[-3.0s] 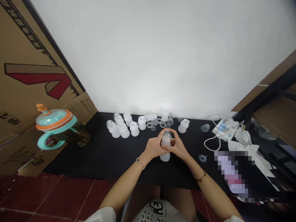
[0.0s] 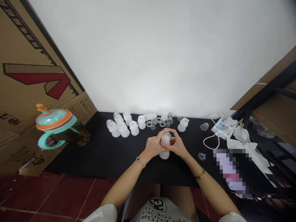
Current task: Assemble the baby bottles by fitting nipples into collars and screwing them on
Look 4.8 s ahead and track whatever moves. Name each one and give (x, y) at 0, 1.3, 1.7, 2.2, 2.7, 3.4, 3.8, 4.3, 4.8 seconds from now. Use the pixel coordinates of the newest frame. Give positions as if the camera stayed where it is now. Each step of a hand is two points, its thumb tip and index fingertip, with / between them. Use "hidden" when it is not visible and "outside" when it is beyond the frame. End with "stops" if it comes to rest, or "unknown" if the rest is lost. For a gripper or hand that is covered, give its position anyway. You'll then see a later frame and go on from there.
frosted baby bottle with clear cap: (165, 144) (165, 144) (165, 145) (165, 144) (164, 139) (167, 134) (195, 125) (194, 125) (193, 125)
left hand: (169, 146)/(165, 129) (169, 146)/(166, 130) (168, 145)/(165, 129) (168, 145)/(165, 129) (168, 142)/(165, 126) (167, 139)/(159, 122) (168, 139)/(162, 125) (166, 137)/(164, 128) (166, 138)/(165, 134)
right hand: (163, 146)/(166, 130) (163, 146)/(166, 131) (163, 146)/(166, 130) (163, 145)/(166, 129) (162, 142)/(168, 124) (167, 138)/(173, 126) (192, 127)/(210, 120) (192, 124)/(199, 120) (191, 125)/(197, 120)

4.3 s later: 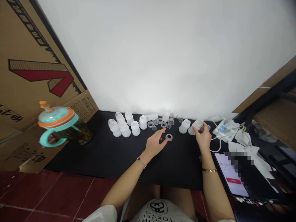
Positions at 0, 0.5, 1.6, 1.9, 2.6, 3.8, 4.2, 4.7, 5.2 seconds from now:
clear silicone nipple: (154, 128) (154, 128) (154, 128) (154, 128) (154, 128) (154, 128) (155, 128) (158, 131) (160, 133)
left hand: (167, 139)/(166, 129) (167, 139)/(167, 135) (169, 145)/(166, 146) (169, 146)/(166, 146) (165, 145)/(163, 144) (158, 134)/(158, 130) (157, 132)/(157, 126) (156, 131)/(158, 128) (162, 134)/(160, 128)
right hand: (193, 126)/(201, 122) (192, 127)/(199, 122) (171, 139)/(167, 136) (171, 139)/(168, 135) (170, 141)/(169, 132) stops

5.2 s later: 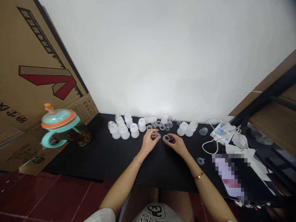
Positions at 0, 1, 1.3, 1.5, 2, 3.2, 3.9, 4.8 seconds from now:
right hand: (166, 142)/(167, 135) (166, 139)/(167, 133) (167, 138)/(168, 133) (167, 138)/(167, 133) (167, 138)/(167, 133) (167, 137)/(166, 133) stops

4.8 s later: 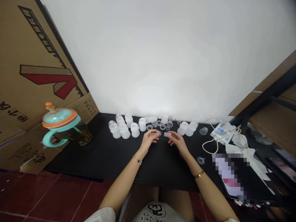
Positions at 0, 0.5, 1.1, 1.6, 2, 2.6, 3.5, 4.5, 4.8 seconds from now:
translucent collar ring: (168, 134) (170, 133) (165, 136) (165, 136) (165, 137) stops
clear silicone nipple: (159, 134) (163, 139) (164, 140) (164, 138) stops
left hand: (160, 133)/(158, 131) (165, 138)/(164, 139) (165, 140)/(165, 139) (164, 141)/(163, 135) (163, 141)/(163, 134) (160, 134)/(163, 133) (159, 134)/(162, 133) (163, 137)/(163, 135) (164, 137)/(163, 134)
right hand: (168, 135)/(167, 132) (171, 133)/(169, 131) (166, 139)/(166, 134) (165, 140)/(166, 134) (165, 141)/(165, 134) (164, 141)/(165, 134) (164, 141)/(165, 135) (165, 139)/(164, 137) (166, 139)/(164, 137)

